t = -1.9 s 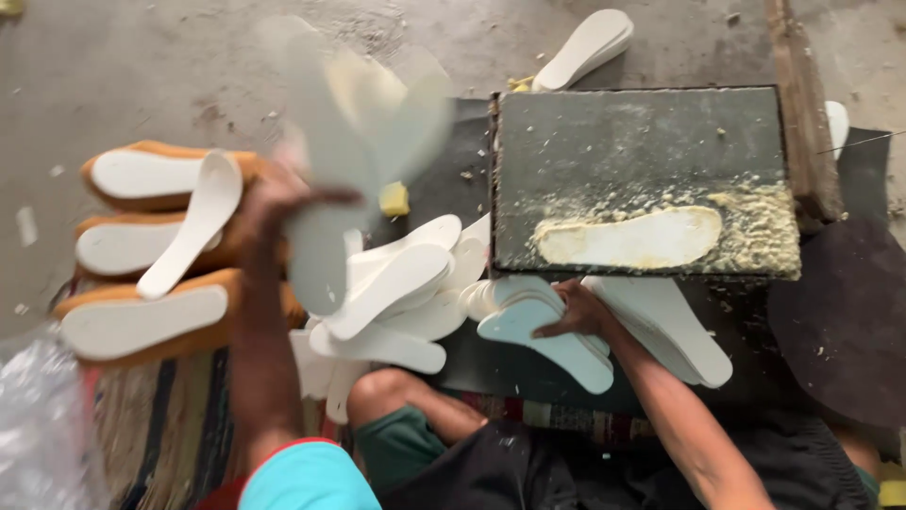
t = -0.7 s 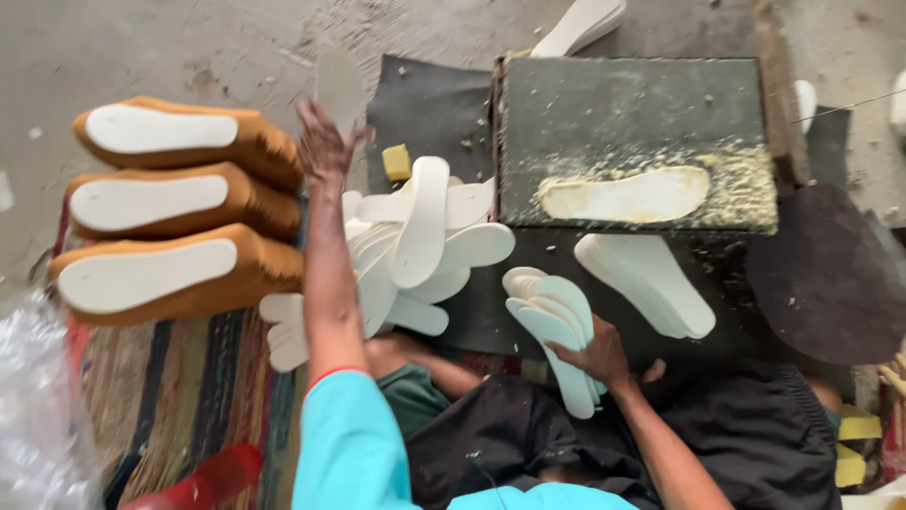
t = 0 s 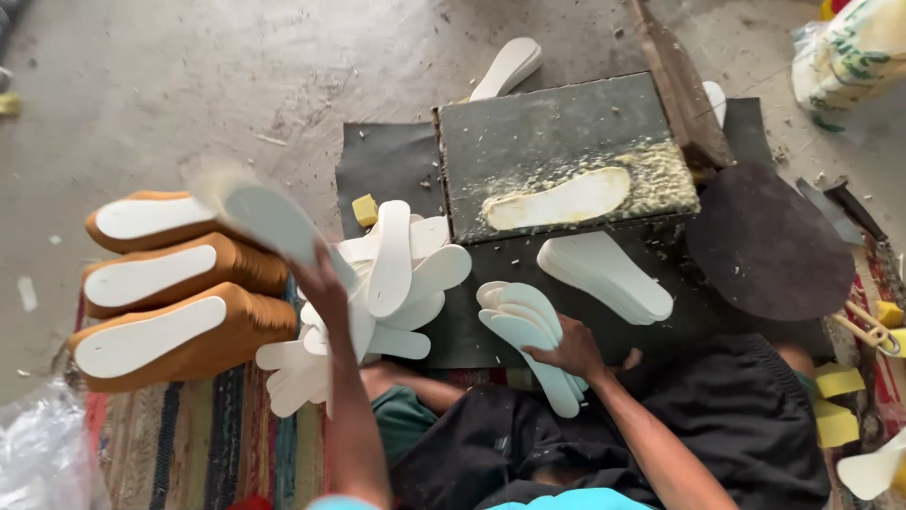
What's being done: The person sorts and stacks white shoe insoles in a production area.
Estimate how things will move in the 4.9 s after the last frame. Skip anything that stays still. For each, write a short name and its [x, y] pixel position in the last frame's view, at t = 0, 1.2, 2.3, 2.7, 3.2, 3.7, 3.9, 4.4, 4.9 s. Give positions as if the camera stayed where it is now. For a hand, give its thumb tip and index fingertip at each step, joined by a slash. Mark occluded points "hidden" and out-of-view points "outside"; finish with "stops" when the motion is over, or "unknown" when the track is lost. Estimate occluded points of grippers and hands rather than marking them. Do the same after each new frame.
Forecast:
stack of white insoles: [529, 340] [628, 317] [636, 316] [647, 320] [635, 311] [627, 328] [561, 315] [533, 325] [510, 330]
white insole: hidden hidden hidden [379, 236] [364, 257] [500, 346] [502, 305] hidden hidden
left hand: [319, 243]/[300, 236] [452, 390]/[444, 384] [340, 423]/[329, 422] [389, 276]/[358, 271] [358, 298]/[347, 276] [490, 366]/[495, 355] [524, 347]/[530, 338] [507, 354]/[510, 294] [493, 365]/[485, 316]
right hand: [525, 350]/[534, 316] [642, 320]/[596, 318] [675, 339]/[611, 309] [677, 336]/[618, 293] [670, 328]/[608, 288] [623, 332]/[577, 304] [591, 321]/[556, 298] [542, 345]/[518, 288] [550, 349]/[537, 295]

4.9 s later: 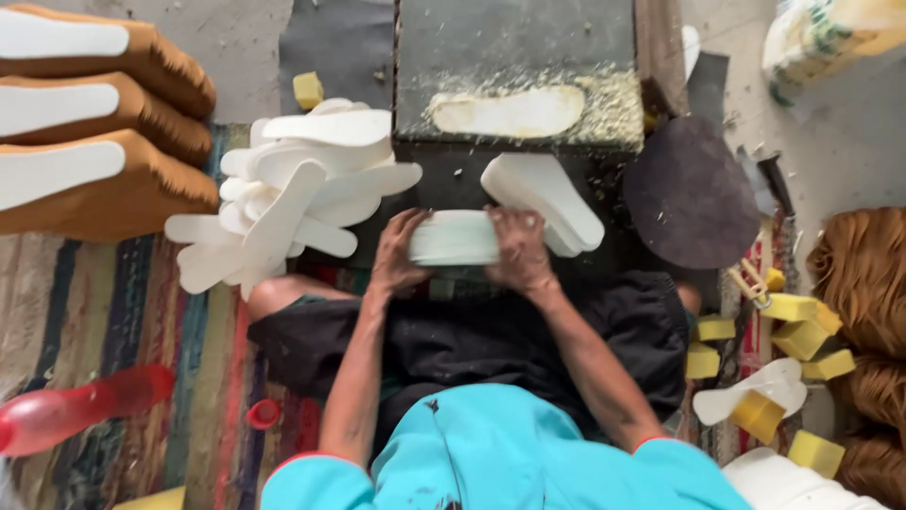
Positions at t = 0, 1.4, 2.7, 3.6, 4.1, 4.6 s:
stack of white insoles: [456, 238] [466, 243] [462, 241] [805, 223] [783, 199] [783, 199]
left hand: [431, 268]/[433, 217] [449, 268]/[440, 195] [444, 266]/[445, 207] [381, 284]/[344, 237] [369, 282]/[362, 272] [367, 271]/[361, 269]
right hand: [491, 265]/[490, 207] [488, 289]/[505, 221] [501, 275]/[510, 216] [834, 254]/[818, 245] [840, 280]/[826, 282] [585, 176]/[591, 167]

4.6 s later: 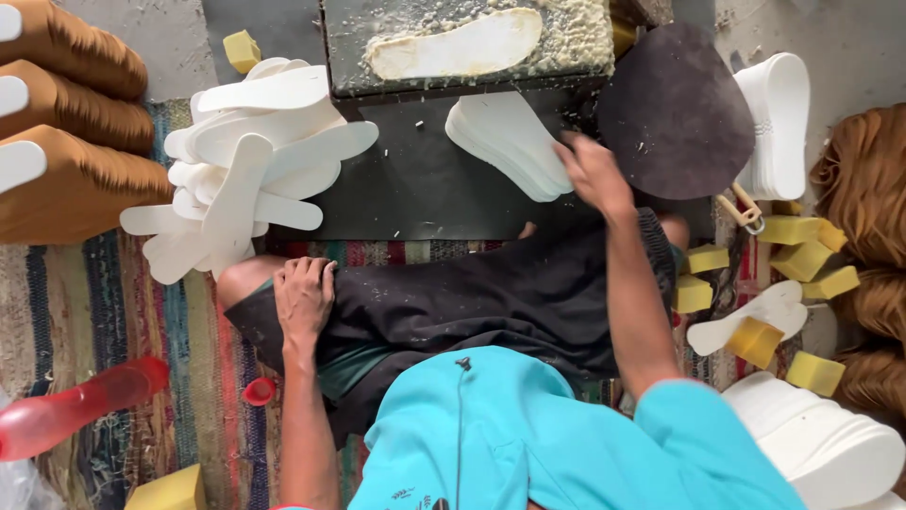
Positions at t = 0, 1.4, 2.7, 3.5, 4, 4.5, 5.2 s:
stack of white insoles: [510, 144] [463, 138] [467, 203] outside [852, 148] [835, 146] [835, 146]
left hand: [333, 267]/[327, 264] [339, 265]/[325, 246] [442, 235]/[417, 174] [404, 258]/[376, 217] [409, 258]/[398, 244] [340, 247]/[339, 242] [332, 250]/[325, 230]
right hand: [557, 146]/[564, 135] [483, 174]/[496, 123] [504, 234]/[509, 177] outside [851, 198]/[841, 203] [726, 249]/[770, 266] [483, 255]/[509, 226]

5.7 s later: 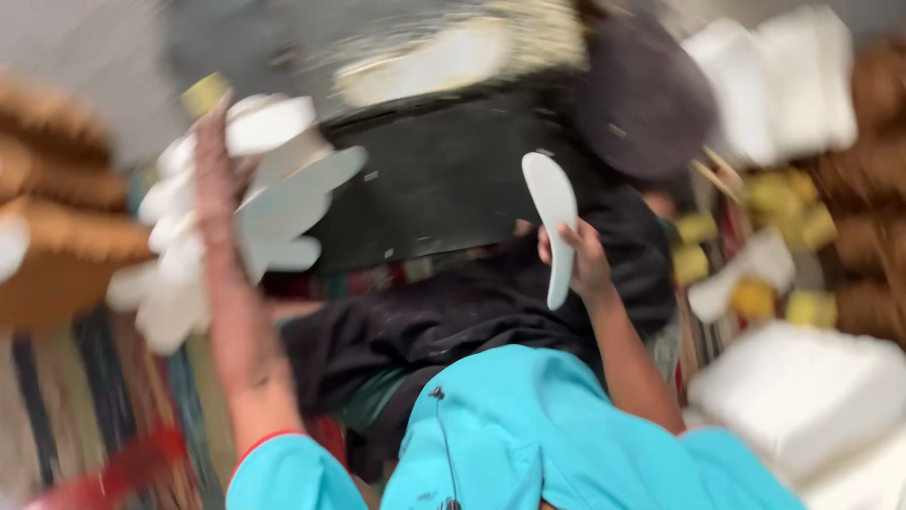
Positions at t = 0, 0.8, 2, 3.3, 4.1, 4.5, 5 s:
stack of white insoles: [553, 224] [497, 216] [490, 217] [486, 200] [503, 212] [443, 246] [479, 215]
small bunch of white insoles: hidden hidden hidden [254, 197] [286, 224] [347, 221] [381, 246]
left hand: [259, 157]/[227, 101] [318, 238]/[304, 219] [270, 216]/[252, 182] [245, 170]/[163, 166] [261, 263]/[262, 230] [387, 236]/[396, 234] [355, 231]/[400, 206]
right hand: [565, 224]/[550, 224] [500, 209]/[487, 204] [491, 207]/[478, 206] [492, 199]/[482, 182] [513, 192]/[495, 202] [458, 230]/[445, 215] [488, 215]/[468, 205]

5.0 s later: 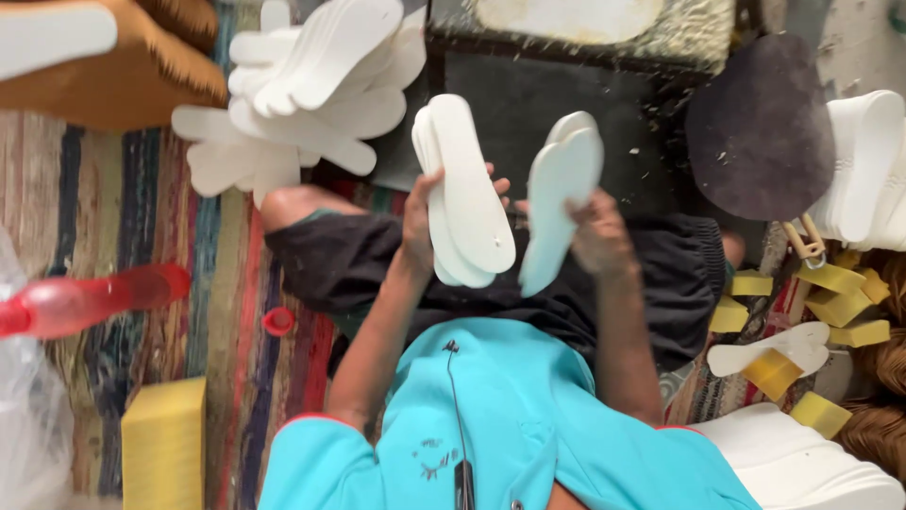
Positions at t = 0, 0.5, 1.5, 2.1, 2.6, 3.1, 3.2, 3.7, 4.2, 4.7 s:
stack of white insoles: [559, 198] [574, 181] [508, 208] [529, 191] [502, 208] [540, 159] [541, 149] [517, 159] [574, 138] [579, 144]
small bunch of white insoles: [462, 190] [486, 208] [447, 203] [457, 215] hidden hidden hidden hidden hidden hidden
small bunch of white insoles: [334, 51] [334, 51] [334, 51] [334, 51] [334, 51] [334, 51] [334, 51] [334, 51] [335, 21] [351, 9]
left hand: [438, 166]/[488, 158] [478, 170]/[513, 182] [442, 178]/[472, 185] [459, 191]/[485, 198] [468, 190]/[498, 187] [513, 182]/[470, 105] [486, 187]/[492, 130] [486, 180]/[478, 124] [348, 110]/[283, 44] [356, 103]/[308, 66]
right hand: [571, 202]/[551, 184] [517, 253]/[464, 206] [506, 235]/[499, 227] [511, 239]/[461, 215] [516, 217]/[521, 171] [544, 172]/[528, 130] [540, 162]/[518, 130] [541, 173]/[552, 134] [581, 156]/[577, 149] [588, 168]/[575, 158]

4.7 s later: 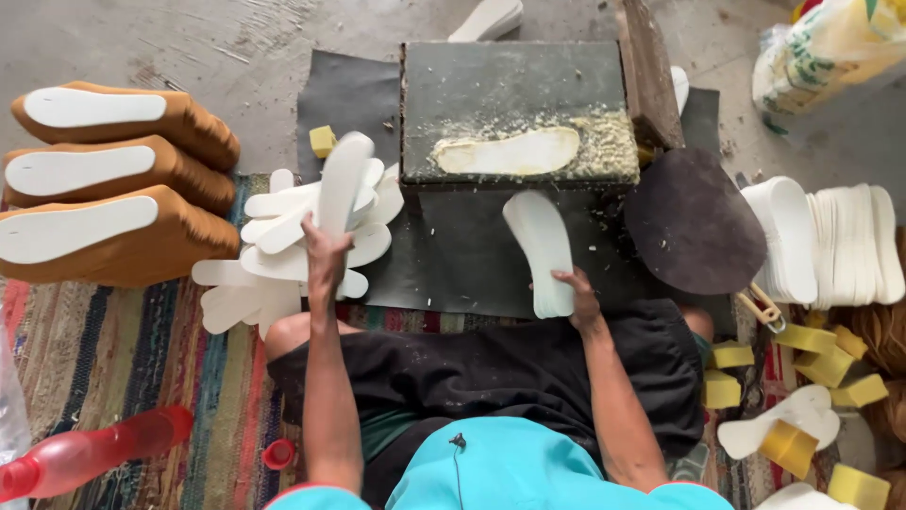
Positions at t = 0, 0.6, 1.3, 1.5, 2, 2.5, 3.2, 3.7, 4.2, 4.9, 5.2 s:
stack of white insoles: [542, 252] [495, 281] [495, 280] [491, 279] [503, 269] [515, 273] [516, 273] [478, 301] [478, 262] [493, 283] [498, 277]
small bunch of white insoles: [341, 187] [434, 259] hidden hidden hidden hidden hidden hidden hidden hidden hidden
small bunch of white insoles: [290, 231] [290, 231] [321, 196] [309, 202] [318, 222] [404, 276] [419, 279] hidden hidden hidden hidden
left hand: [349, 235]/[309, 210] [480, 286]/[471, 264] [328, 202]/[324, 166] [323, 216]/[330, 189] [344, 227]/[346, 187] [425, 278]/[441, 265] [440, 277]/[455, 261] [448, 305]/[469, 270] [456, 299]/[440, 227] [470, 317]/[455, 253] [478, 308]/[461, 247]
right hand: [553, 272]/[542, 263] [507, 299]/[489, 286] [494, 298]/[496, 285] [490, 298]/[495, 284] [506, 297]/[496, 278] [501, 314]/[496, 280] [516, 299]/[499, 279] [489, 336]/[489, 283] [494, 295]/[466, 237] [511, 297]/[529, 241] [512, 310]/[537, 239]

